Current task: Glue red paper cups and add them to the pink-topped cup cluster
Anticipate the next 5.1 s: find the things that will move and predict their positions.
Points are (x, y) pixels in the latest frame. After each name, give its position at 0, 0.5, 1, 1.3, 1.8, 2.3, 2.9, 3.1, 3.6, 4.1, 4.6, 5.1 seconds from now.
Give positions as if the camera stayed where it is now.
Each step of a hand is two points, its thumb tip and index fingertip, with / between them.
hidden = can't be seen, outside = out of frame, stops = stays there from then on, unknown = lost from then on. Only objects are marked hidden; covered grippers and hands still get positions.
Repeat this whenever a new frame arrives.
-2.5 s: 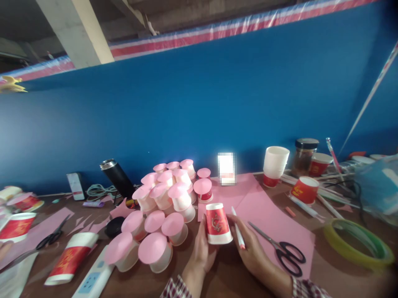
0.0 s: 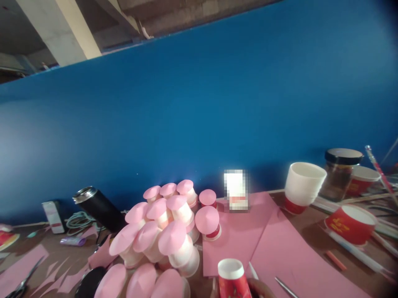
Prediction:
red paper cup: hidden hidden (237, 290) (239, 295) (241, 296) (231, 291) (233, 286) (233, 289) (224, 274) (228, 274) stops

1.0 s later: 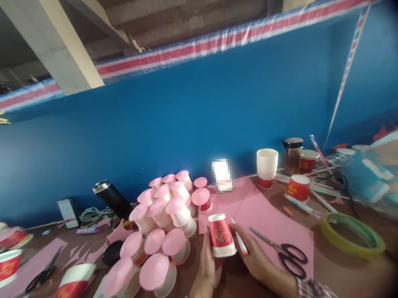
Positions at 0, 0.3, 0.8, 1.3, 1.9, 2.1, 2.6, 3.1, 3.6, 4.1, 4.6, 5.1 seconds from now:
red paper cup: (221, 235) (221, 234) (222, 234) (215, 232) (216, 228) (216, 229) (211, 224) stops
white glue pen: (239, 238) (239, 237) (239, 238) (242, 243) (246, 251) (245, 250) (246, 259) (246, 249) stops

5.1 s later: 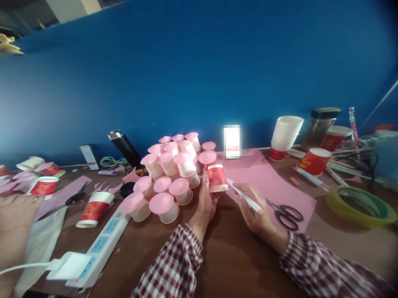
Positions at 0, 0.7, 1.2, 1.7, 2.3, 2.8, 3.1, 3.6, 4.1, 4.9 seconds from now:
red paper cup: (217, 178) (219, 179) (214, 178) (217, 180) (215, 180) (214, 181) (215, 181) (216, 182) (219, 184) (223, 187)
white glue pen: (246, 197) (245, 198) (252, 188) (252, 188) (251, 189) (251, 193) (249, 196) (253, 195) (253, 199) (254, 198)
left hand: (207, 175)/(216, 175) (210, 177)/(213, 174) (206, 176)/(213, 174) (205, 175)/(218, 176) (202, 175)/(219, 177) (203, 176)/(215, 177) (205, 175)/(213, 176) (206, 175)/(220, 179) (212, 178)/(222, 180) (215, 179)/(224, 182)
right hand: (239, 195)/(233, 189) (239, 195)/(234, 187) (247, 184)/(242, 182) (247, 184)/(242, 181) (246, 185)/(241, 182) (246, 188)/(241, 185) (244, 193)/(240, 189) (250, 192)/(243, 187) (245, 194)/(241, 190) (245, 193)/(238, 191)

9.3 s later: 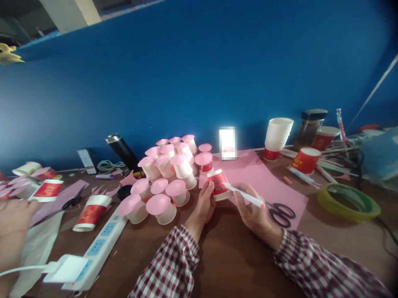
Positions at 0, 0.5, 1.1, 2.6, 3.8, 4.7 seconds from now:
red paper cup: (218, 185) (219, 186) (219, 185) (217, 181) (213, 177) (215, 175)
white glue pen: (246, 196) (245, 195) (245, 192) (240, 190) stops
right hand: (237, 191)/(232, 189) (236, 190)/(232, 187) (240, 189)/(234, 184) (237, 191)/(231, 179) stops

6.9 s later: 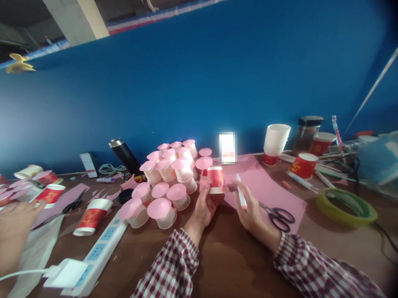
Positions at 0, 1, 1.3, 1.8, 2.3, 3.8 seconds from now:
white glue pen: (241, 192) (241, 194) (240, 193) (240, 193) (241, 194) (237, 181)

